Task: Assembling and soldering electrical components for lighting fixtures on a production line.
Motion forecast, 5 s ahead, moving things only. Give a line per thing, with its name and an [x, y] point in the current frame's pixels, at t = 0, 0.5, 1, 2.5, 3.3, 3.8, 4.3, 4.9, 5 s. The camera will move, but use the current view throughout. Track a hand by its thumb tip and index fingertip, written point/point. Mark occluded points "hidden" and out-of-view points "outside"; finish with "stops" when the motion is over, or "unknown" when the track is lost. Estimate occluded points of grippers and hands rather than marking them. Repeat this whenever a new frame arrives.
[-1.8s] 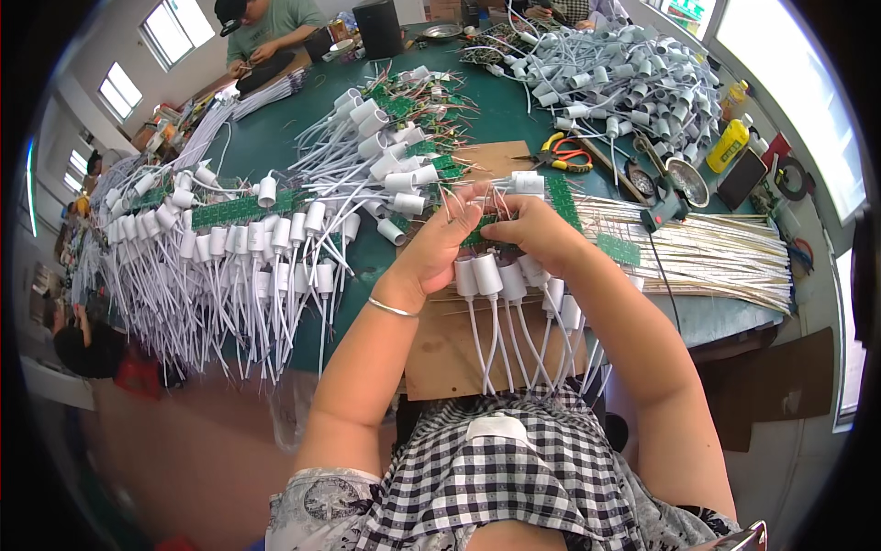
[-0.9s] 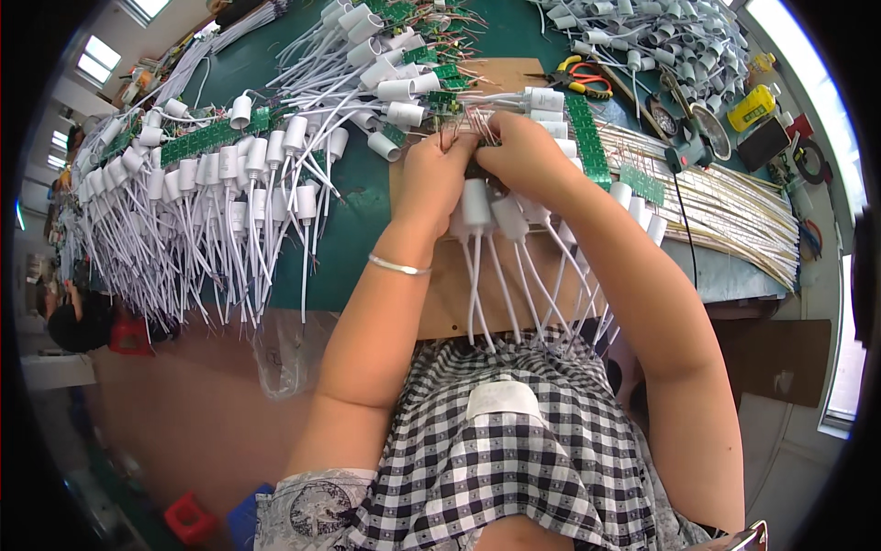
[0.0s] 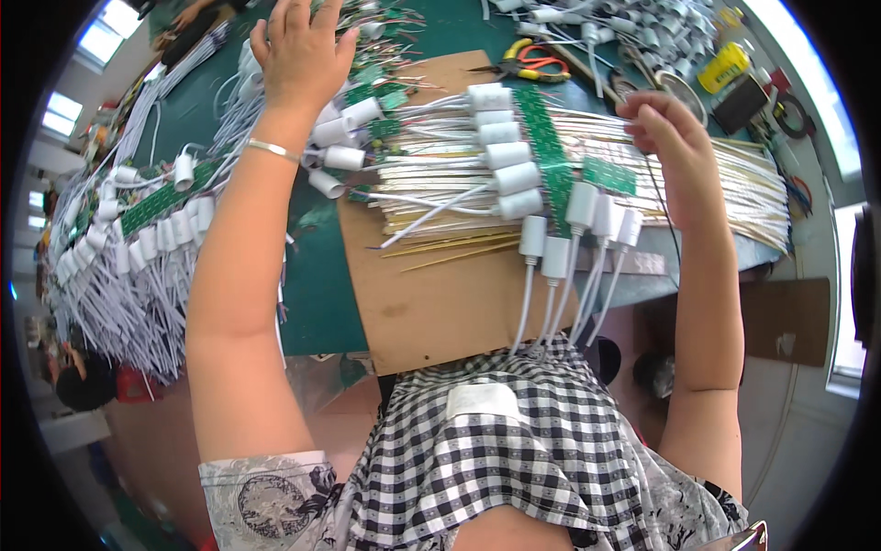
small green circuit board with white caps and wires: [606, 204] [605, 204] [585, 235] [473, 235] [472, 227] [299, 132] [357, 66] hidden hidden
left hand: [349, 6]/outside [604, 170]/[577, 152] [600, 183]/[598, 170] [436, 176]/[462, 164] [453, 162]/[467, 154] [345, 9]/outside [309, 46]/[295, 29] [437, 114]/[436, 90] [438, 109]/[443, 83]
right hand: [643, 109]/[627, 99] [618, 185]/[630, 179] [628, 180]/[612, 153] [456, 195]/[447, 182] [436, 200]/[431, 190] [249, 67]/[265, 60] outside [556, 104]/[563, 104] [567, 134]/[573, 130]

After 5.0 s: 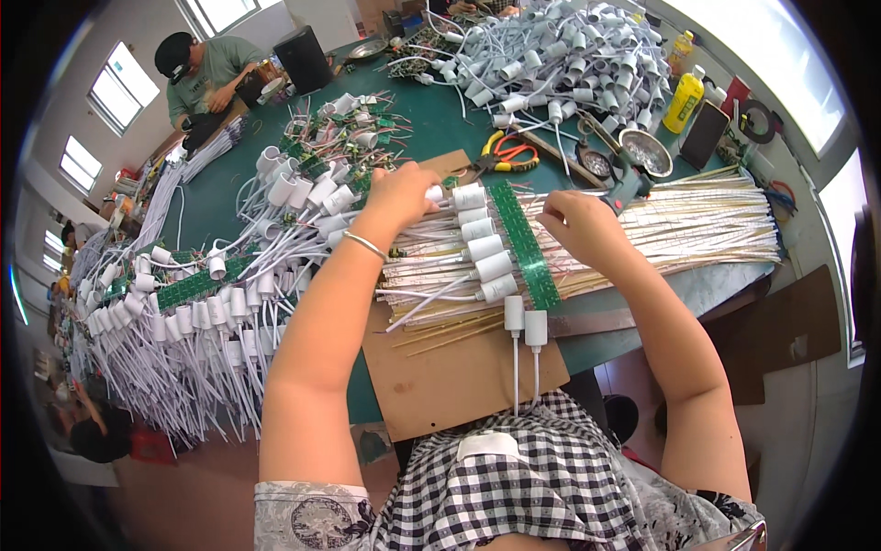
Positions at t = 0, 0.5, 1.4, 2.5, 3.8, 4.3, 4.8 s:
small green circuit board with white caps and wires: hidden hidden [487, 197] [431, 271] [466, 276] [324, 191] hidden
left hand: [433, 209]/[436, 185] [376, 160]/[369, 115] [517, 174]/[489, 156] [359, 218]/[427, 209] [444, 235]/[458, 228] [324, 138]/[287, 87] [336, 194]/[311, 160]
right hand: [540, 219]/[547, 213] [511, 292]/[518, 252] [510, 286]/[518, 250] [443, 219]/[418, 224] [443, 254]/[452, 236] [317, 138]/[327, 134] [518, 171]/[508, 163]

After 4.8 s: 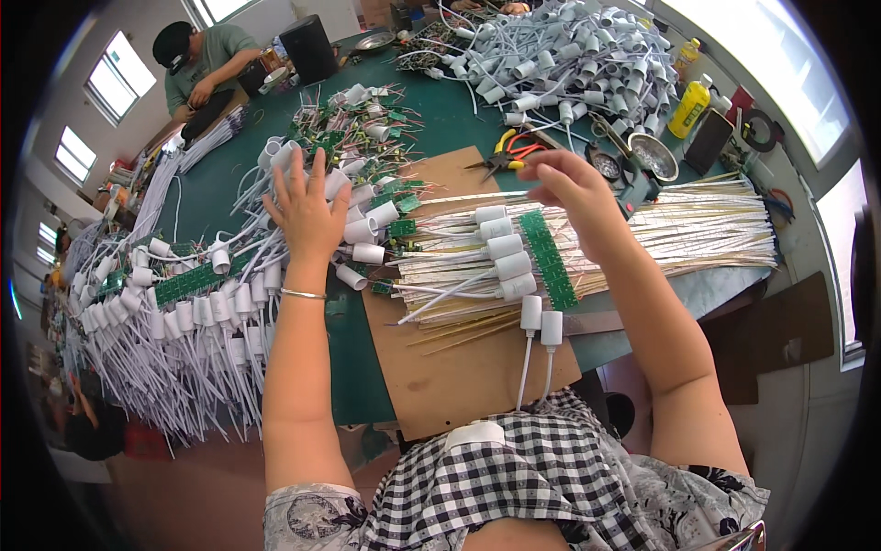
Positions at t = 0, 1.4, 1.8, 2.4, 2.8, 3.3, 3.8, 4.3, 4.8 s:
long green circuit board strip with white caps and wires: [530, 262] [507, 359] [503, 378] [520, 401] [550, 458] [536, 427] [487, 308] [493, 314] [491, 338]
left hand: [345, 187]/[320, 151] [458, 355]/[429, 318] [477, 374]/[454, 346] [495, 402]/[471, 377] [472, 465]/[434, 447] [442, 429]/[367, 374] [444, 287]/[434, 272] [477, 291]/[482, 279] [490, 336]/[498, 302]
right hand: [538, 171]/[526, 162] [727, 237]/[710, 248] [517, 379]/[511, 352] [547, 399]/[544, 383] [677, 316]/[615, 253] [699, 340]/[692, 335] [541, 296]/[518, 258] [508, 288]/[517, 281] [531, 332]/[520, 267]

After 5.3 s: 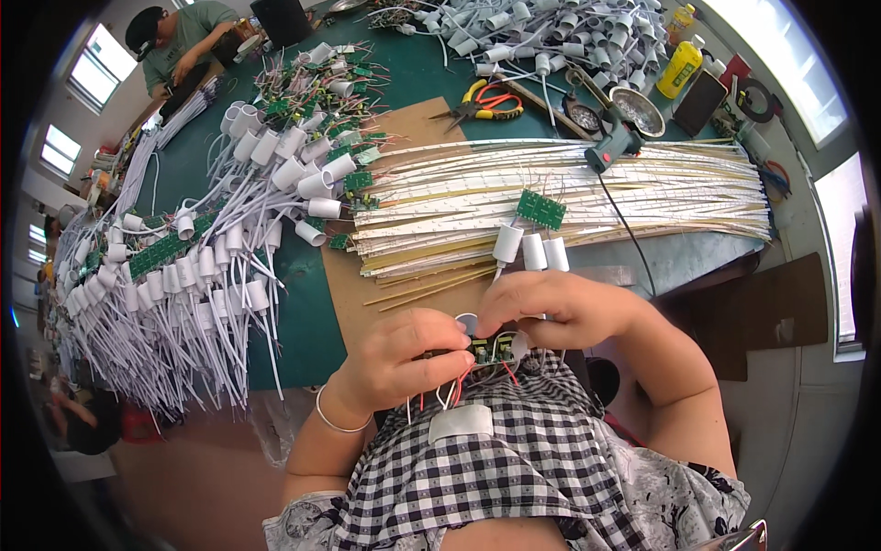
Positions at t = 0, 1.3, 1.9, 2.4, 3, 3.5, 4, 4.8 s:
long green circuit board strip with white caps and wires: [482, 350] [455, 303] [463, 308] [467, 318] [253, 125] [284, 142] stops
small green circuit board with white caps and wires: [535, 234] [535, 234] [535, 234] [535, 234] [535, 234] [535, 234] [533, 235] [494, 300]
left hand: [461, 369]/[468, 358] [450, 276]/[464, 259] [449, 276]/[463, 261] [457, 278]/[470, 251] [293, 56]/[242, 16] [294, 72]/[283, 64] [530, 208]/[518, 192] [492, 240]/[512, 232]
right hand: [530, 342]/[482, 332] [457, 281]/[456, 264] [452, 292]/[453, 272] [456, 302]/[451, 284] [259, 88]/[284, 74] [593, 173]/[590, 172] [550, 222]/[565, 218] [479, 280]/[474, 265]

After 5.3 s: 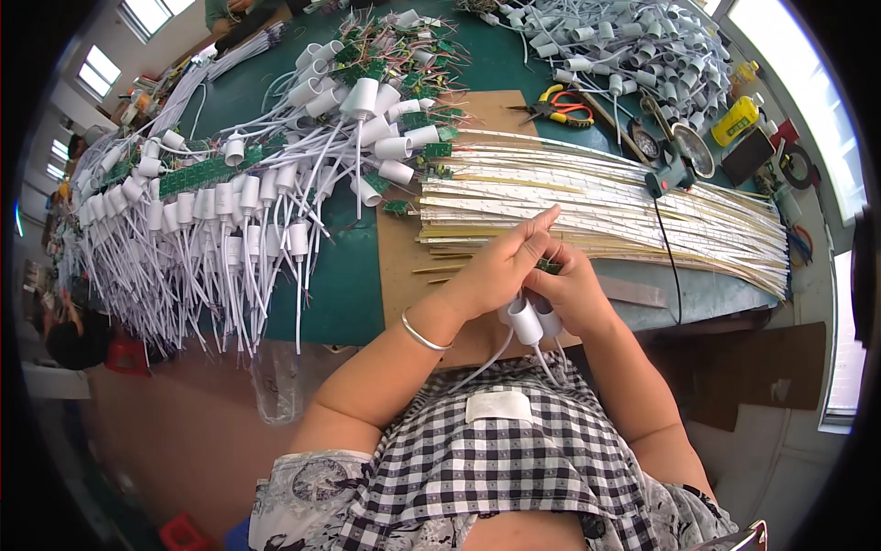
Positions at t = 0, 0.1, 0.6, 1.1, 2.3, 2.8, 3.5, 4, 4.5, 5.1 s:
small green circuit board with white caps and wires: [534, 292] [528, 291] [382, 75] [371, 94] hidden hidden hidden hidden hidden hidden
bundle of long white LED strips: [613, 214] [613, 214] [613, 214] [613, 214] [644, 220] [648, 222] [624, 230] [594, 216] [614, 219] [608, 219]
left hand: [539, 226]/[553, 205] [521, 212]/[543, 197] [368, 87]/[314, 14] [354, 63]/[344, 26] [513, 215]/[508, 160] [520, 222]/[514, 166] [540, 224]/[534, 172] [391, 264]/[401, 235] [448, 213]/[424, 194] [426, 208]/[421, 189]
right hand: [515, 272]/[513, 258] [510, 271]/[508, 255] [383, 32]/[391, 30] [522, 96]/[527, 65] [728, 216]/[748, 244] [728, 216]/[748, 254] [738, 220]/[753, 249] [587, 171]/[581, 151] [488, 167]/[495, 169] [499, 166]/[507, 162]

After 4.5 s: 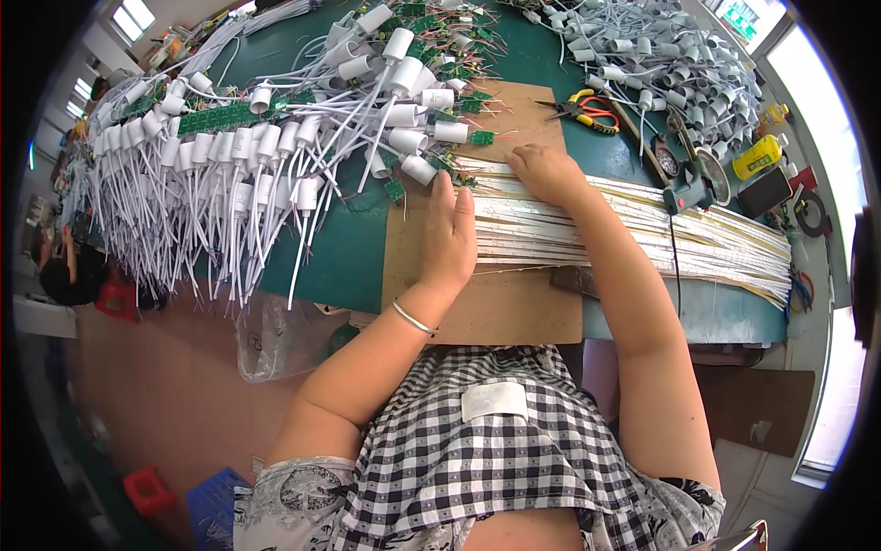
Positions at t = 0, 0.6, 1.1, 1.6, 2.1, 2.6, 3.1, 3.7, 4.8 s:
bundle of long white LED strips: [626, 227] [622, 224] [619, 225] [604, 216] [614, 226] [628, 240] [628, 240] [628, 240] [641, 231]
flat metal bar: [585, 284] [585, 284] [585, 284] [585, 284] [599, 286] [603, 322] [736, 324] [746, 323] [746, 323]
left hand: [465, 191]/[443, 171] [444, 182]/[441, 165] [394, 117]/[424, 116] [431, 156]/[445, 150] [455, 221]/[450, 184] [418, 325]/[448, 298] [408, 318]/[439, 304] [408, 322]/[438, 308] [490, 259]/[524, 241]
right hand: [510, 156]/[516, 160] [522, 157]/[529, 155] [456, 121]/[451, 107] [565, 241]/[563, 221] [602, 303]/[618, 278] [618, 340]/[635, 313] [741, 342]/[752, 324] [669, 334]/[679, 311] [660, 283]/[671, 267]

